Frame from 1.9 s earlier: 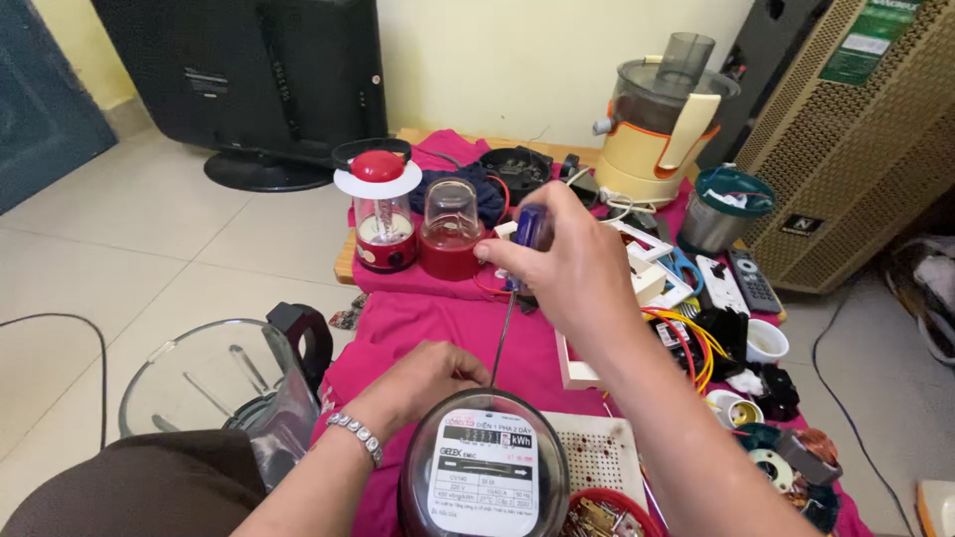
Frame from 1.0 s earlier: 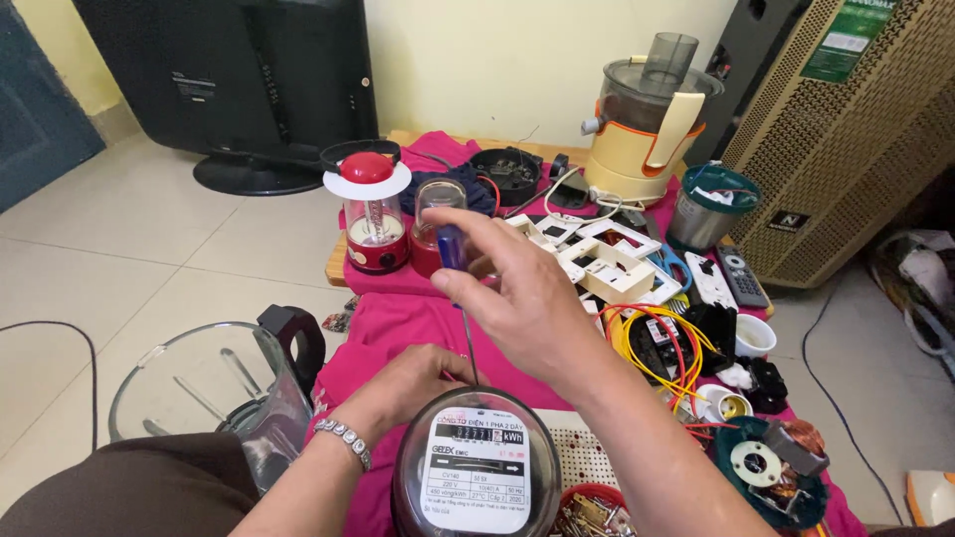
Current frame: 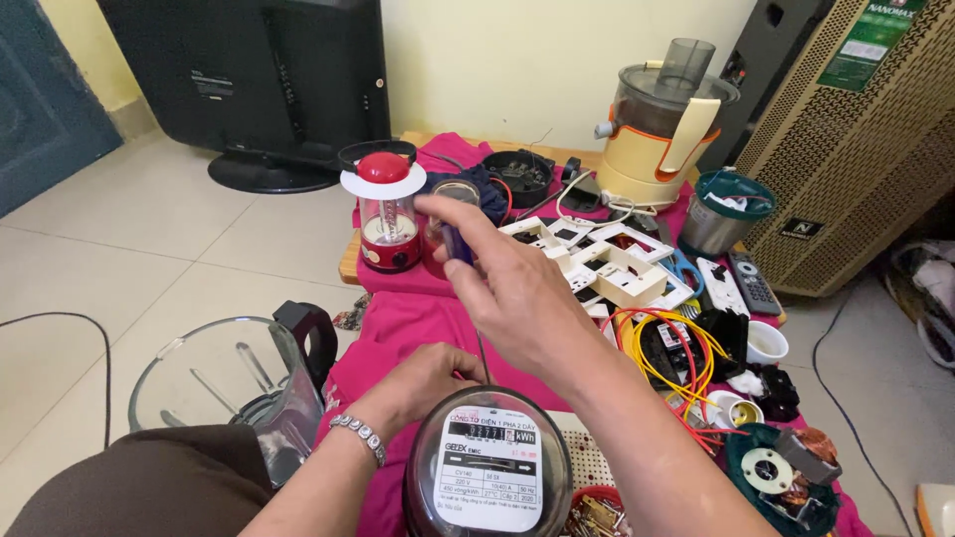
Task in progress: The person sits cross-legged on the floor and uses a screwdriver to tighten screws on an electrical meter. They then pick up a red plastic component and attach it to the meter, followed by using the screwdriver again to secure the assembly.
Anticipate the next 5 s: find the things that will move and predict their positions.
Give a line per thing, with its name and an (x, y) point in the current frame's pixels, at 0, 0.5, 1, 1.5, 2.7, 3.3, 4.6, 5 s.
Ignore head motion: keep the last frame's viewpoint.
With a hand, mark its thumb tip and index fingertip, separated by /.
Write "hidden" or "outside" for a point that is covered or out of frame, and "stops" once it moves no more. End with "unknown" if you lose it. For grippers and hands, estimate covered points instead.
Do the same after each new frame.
blue-handled screwdriver: (467, 283) (480, 277) (466, 285) (489, 283) (489, 307) (537, 296) (562, 293) (548, 291)
left hand: (477, 393)/(481, 400) (475, 391)/(487, 392) (474, 389)/(484, 395) (477, 392)/(491, 392) (486, 395)/(496, 391) (484, 397)/(493, 391) (472, 359)/(488, 382) (469, 358)/(487, 381)
right hand: (459, 273)/(426, 205) (464, 275)/(444, 226) (460, 279)/(421, 233) (482, 267)/(446, 228) (476, 308)/(474, 246) (532, 276)/(552, 222) (539, 311)/(542, 306) (530, 309)/(534, 306)

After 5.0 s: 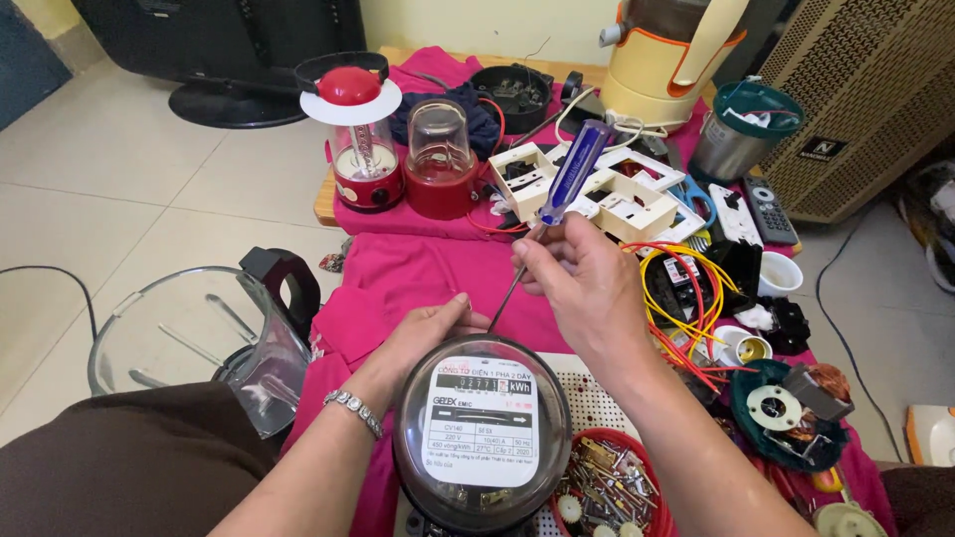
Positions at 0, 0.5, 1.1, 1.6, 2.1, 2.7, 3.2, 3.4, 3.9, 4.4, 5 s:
blue-handled screwdriver: (543, 222) (512, 225) (490, 227) (481, 227) (489, 221) (484, 206) (489, 211) (485, 211) (492, 218) (489, 219) (487, 212)
left hand: (459, 298)/(480, 321) (463, 277)/(480, 296) (478, 287)/(486, 292) (476, 295)/(486, 294) (473, 295)/(481, 292) (478, 293)/(491, 292) (479, 295)/(486, 292) (477, 297)/(484, 292) (481, 302)/(484, 296) stops
right hand: (522, 243)/(528, 240) (488, 253)/(502, 252) (445, 242)/(497, 176) (477, 104)/(460, 139) (444, 194)/(468, 144) (458, 213)/(457, 152) (444, 218)/(470, 181) (455, 228)/(460, 178) (467, 235)/(464, 166) (473, 243)/(474, 180) (467, 226)/(467, 177)

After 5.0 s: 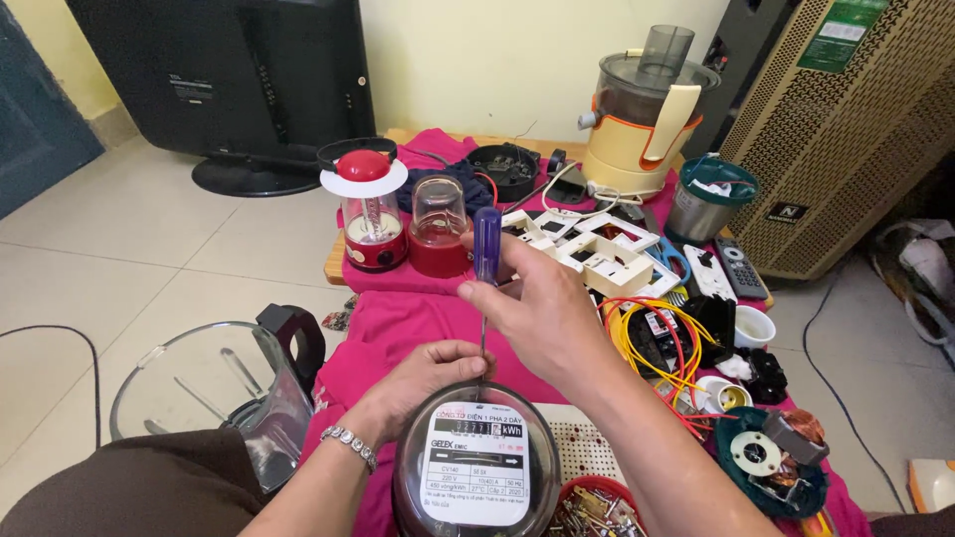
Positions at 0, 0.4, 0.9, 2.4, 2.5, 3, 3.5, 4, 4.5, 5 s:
left hand: (483, 364)/(481, 357) (488, 368)/(484, 359) (475, 391)/(483, 375) stops
right hand: (468, 293)/(468, 252) (463, 294)/(468, 257) (489, 298)/(476, 244) (482, 310)/(470, 275) (464, 305)/(470, 289) (491, 293)/(484, 249) (484, 300)/(467, 266) (485, 293)/(476, 255) (485, 292)/(473, 236) (492, 289)/(483, 254)

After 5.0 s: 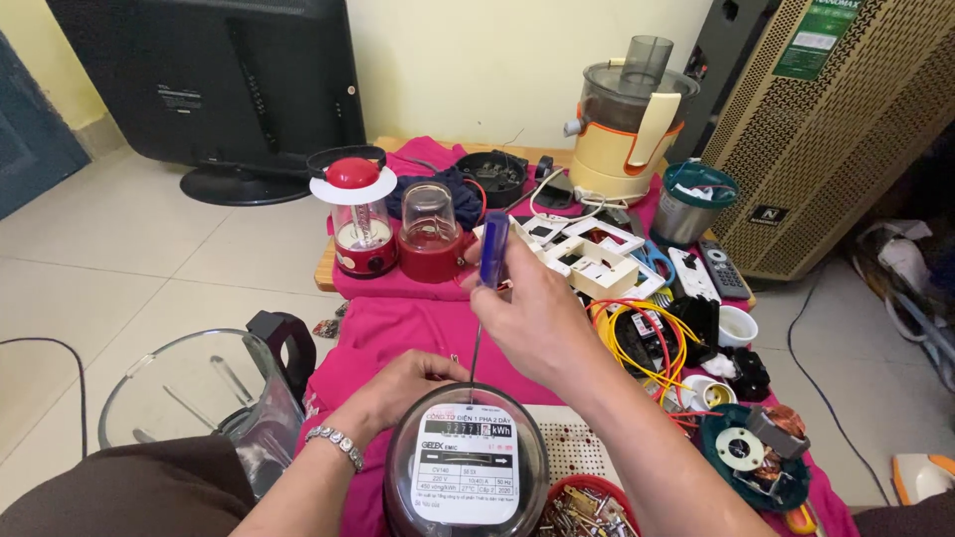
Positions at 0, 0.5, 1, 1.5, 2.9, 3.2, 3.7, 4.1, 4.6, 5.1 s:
right hand: (480, 293)/(471, 259) (484, 295)/(472, 250) (482, 296)/(479, 243) (476, 293)/(474, 252) (481, 290)/(474, 255) (464, 302)/(460, 263) (453, 300)/(456, 288) (471, 300)/(462, 261) (481, 285)/(481, 241) (480, 294)/(465, 238)

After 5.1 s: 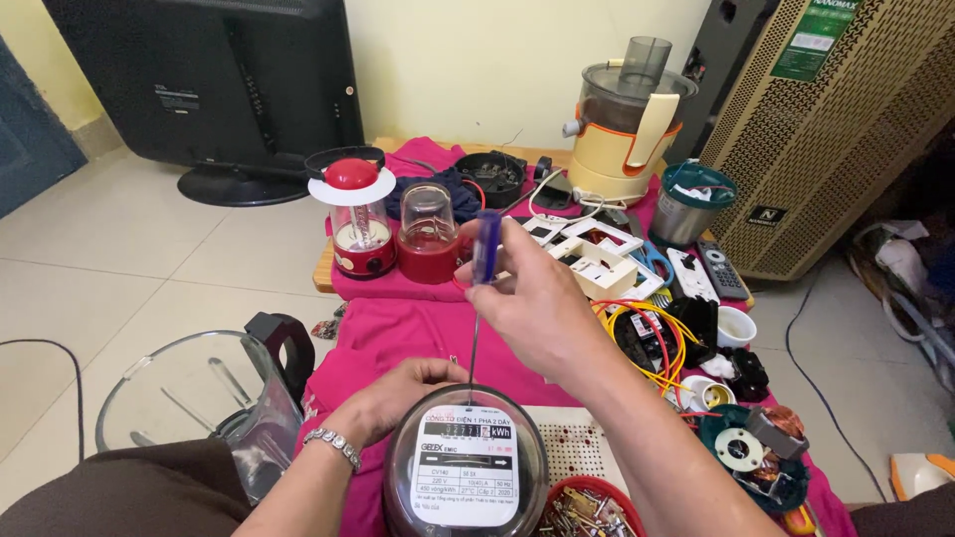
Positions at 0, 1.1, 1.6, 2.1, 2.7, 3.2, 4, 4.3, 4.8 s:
blue-handled screwdriver: (482, 285) (488, 290) (534, 280) (559, 384) (567, 408) (545, 408) (524, 376) stops
right hand: (479, 293)/(464, 238) (479, 298)/(472, 233) (529, 274)/(555, 204) (609, 356)/(585, 356) (582, 428)/(576, 405) (552, 429)/(544, 407) (516, 419)/(507, 411) (518, 431)/(509, 424) (521, 433)/(511, 429)

